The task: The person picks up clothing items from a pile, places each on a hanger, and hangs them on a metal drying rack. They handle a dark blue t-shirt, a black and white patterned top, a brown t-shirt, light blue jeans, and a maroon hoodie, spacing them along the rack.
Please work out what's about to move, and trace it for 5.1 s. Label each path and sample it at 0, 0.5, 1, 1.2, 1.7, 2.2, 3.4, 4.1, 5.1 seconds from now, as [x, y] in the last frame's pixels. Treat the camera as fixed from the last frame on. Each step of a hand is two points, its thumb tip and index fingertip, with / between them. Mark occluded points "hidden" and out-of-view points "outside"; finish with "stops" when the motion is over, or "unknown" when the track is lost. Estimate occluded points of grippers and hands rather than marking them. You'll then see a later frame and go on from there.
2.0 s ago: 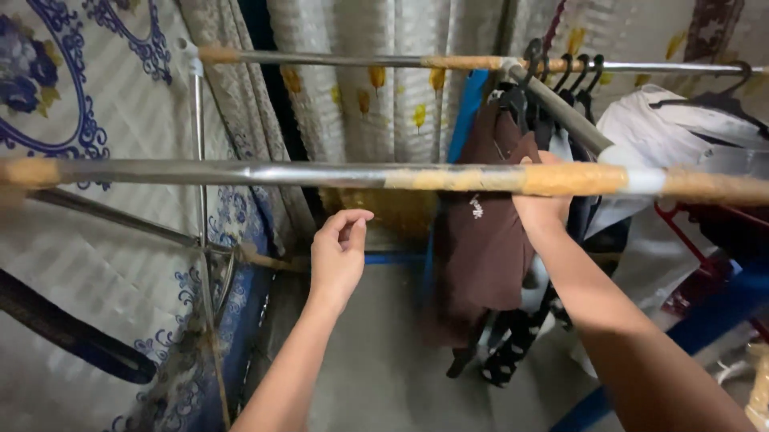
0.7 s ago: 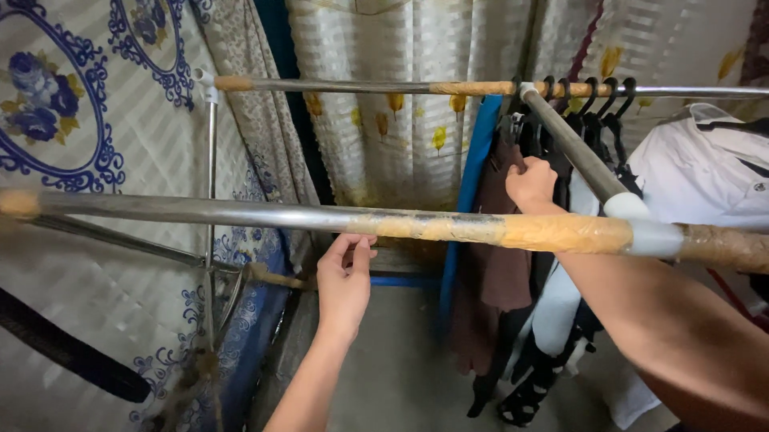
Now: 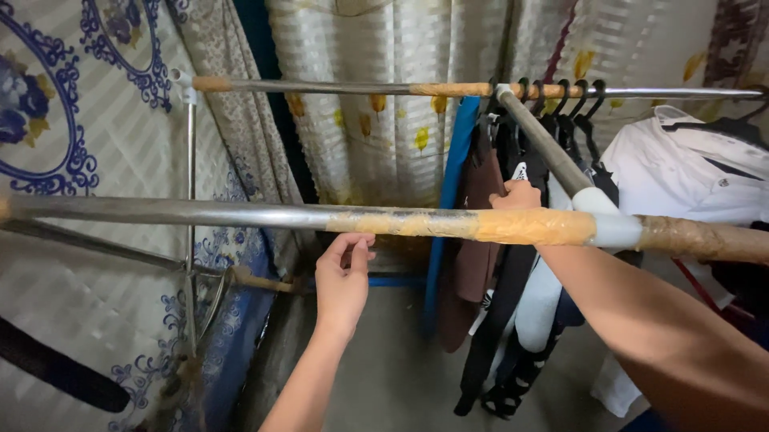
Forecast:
left hand: [359, 246]/[375, 242] [369, 248]/[384, 243] [386, 259]/[387, 245] [403, 268]/[392, 244] [455, 299]/[436, 261] [481, 335]/[452, 284] outside outside unknown
right hand: [498, 200]/[498, 197] [493, 229]/[496, 217] [519, 285]/[517, 279] [548, 291]/[547, 284] [582, 314]/[579, 303] [626, 368]/[613, 344] outside unknown

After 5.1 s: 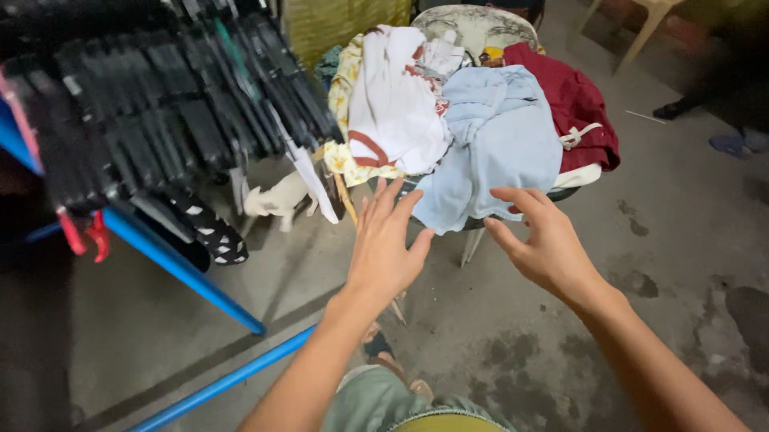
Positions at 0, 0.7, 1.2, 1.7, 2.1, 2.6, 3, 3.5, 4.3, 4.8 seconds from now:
light blue denim shorts: [495, 142] [495, 142] [501, 142] [529, 106] [543, 93] [545, 85] [543, 96] [441, 171] [321, 284] [305, 332]
left hand: [431, 230]/[420, 194] [441, 176]/[438, 163] [447, 161]/[445, 151] [547, 109]/[500, 95] [514, 126]/[476, 104] [427, 137]/[413, 124] [416, 91]/[415, 103] [297, 141]/[315, 161] [76, 219]/[143, 195] [193, 219]/[216, 219]
right hand: [489, 225]/[489, 194] [489, 150]/[476, 132] [499, 120]/[494, 117] [541, 44]/[539, 45] [562, 7]/[554, 11] outside outside [494, 48]/[467, 45] [438, 46]/[403, 94] [347, 207]/[392, 174]

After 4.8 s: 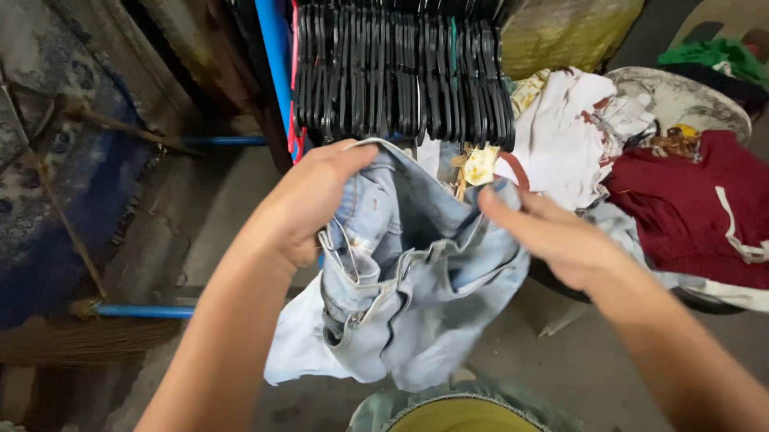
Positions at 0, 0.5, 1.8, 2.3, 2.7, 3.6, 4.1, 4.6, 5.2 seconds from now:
light blue denim shorts: [402, 276] [401, 252] [470, 240] [470, 234] [475, 243] [468, 255] [460, 229] [431, 243] [446, 242]
black plastic hanger: [505, 90] [505, 90] [505, 90] [490, 87] [506, 71] [659, 68] [523, 150] [469, 189] [482, 192]
left hand: [379, 151]/[392, 158] [341, 146]/[352, 147] [441, 157]/[441, 173] [469, 157]/[461, 165] [464, 160]/[457, 168] [474, 164]/[465, 176] [447, 132]/[440, 132] [370, 150]/[375, 137] [319, 162]/[324, 151]
right hand: [487, 197]/[528, 195] [474, 222]/[474, 203] [565, 117]/[546, 133] [482, 42]/[504, 58] [500, 28]/[505, 48] [649, 120]/[645, 113] [536, 184]/[537, 195] [517, 207]/[511, 208] [527, 216]/[536, 208]

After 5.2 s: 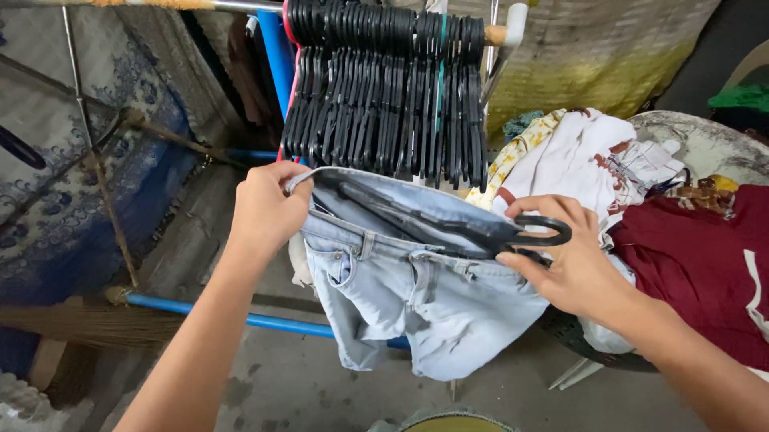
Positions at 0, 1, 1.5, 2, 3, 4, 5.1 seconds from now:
light blue denim shorts: [421, 276] [473, 309] [564, 325] [577, 424] outside hidden [106, 122]
black plastic hanger: [463, 230] [449, 215] [513, 171] [475, 226] outside hidden [162, 52]
left hand: [309, 187]/[316, 178] [357, 215]/[361, 205] [350, 261]/[347, 262] [370, 281]/[366, 263] outside [93, 220]/[114, 224] [51, 133]/[73, 136]
right hand: [505, 260]/[516, 253] [468, 215]/[472, 216] [529, 147]/[526, 159] [492, 198]/[490, 206] [229, 190]/[239, 198] unknown

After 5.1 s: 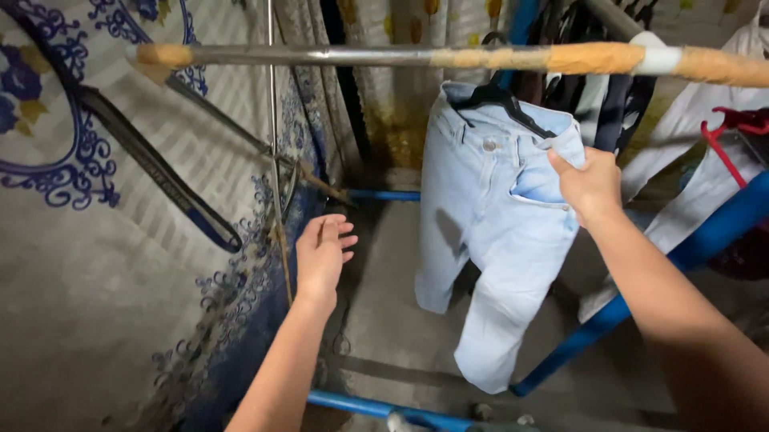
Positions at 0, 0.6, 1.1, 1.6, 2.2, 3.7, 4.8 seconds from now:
light blue denim shorts: [493, 222] [478, 134] [489, 151] [484, 171] [489, 165] stops
black plastic hanger: [495, 101] [508, 1] [517, 10] [505, 27] stops
left hand: [329, 221]/[345, 220] [359, 172]/[373, 169] [360, 166]/[376, 161] [374, 158]/[390, 155] [385, 166]/[397, 161] [527, 199]/[508, 161] [646, 358]/[630, 299]
right hand: [553, 155]/[559, 167] [511, 68]/[518, 66] [513, 56]/[518, 59] [502, 80]/[518, 81] [489, 125]/[500, 129] [606, 183]/[606, 151] outside

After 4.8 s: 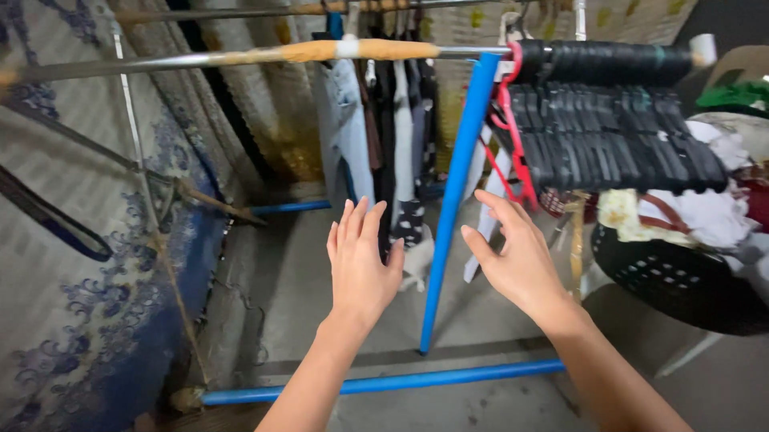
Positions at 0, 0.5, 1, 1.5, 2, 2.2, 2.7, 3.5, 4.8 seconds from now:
maroon garment with white drawstring: [757, 198] [757, 198] [757, 198] [757, 198] [757, 198] [757, 198] [757, 198] outside outside
left hand: [400, 246]/[383, 207] [557, 320]/[544, 272] [732, 367]/[719, 304] outside outside outside outside outside outside
right hand: [465, 230]/[478, 195] [617, 319]/[620, 270] outside outside outside outside outside outside outside

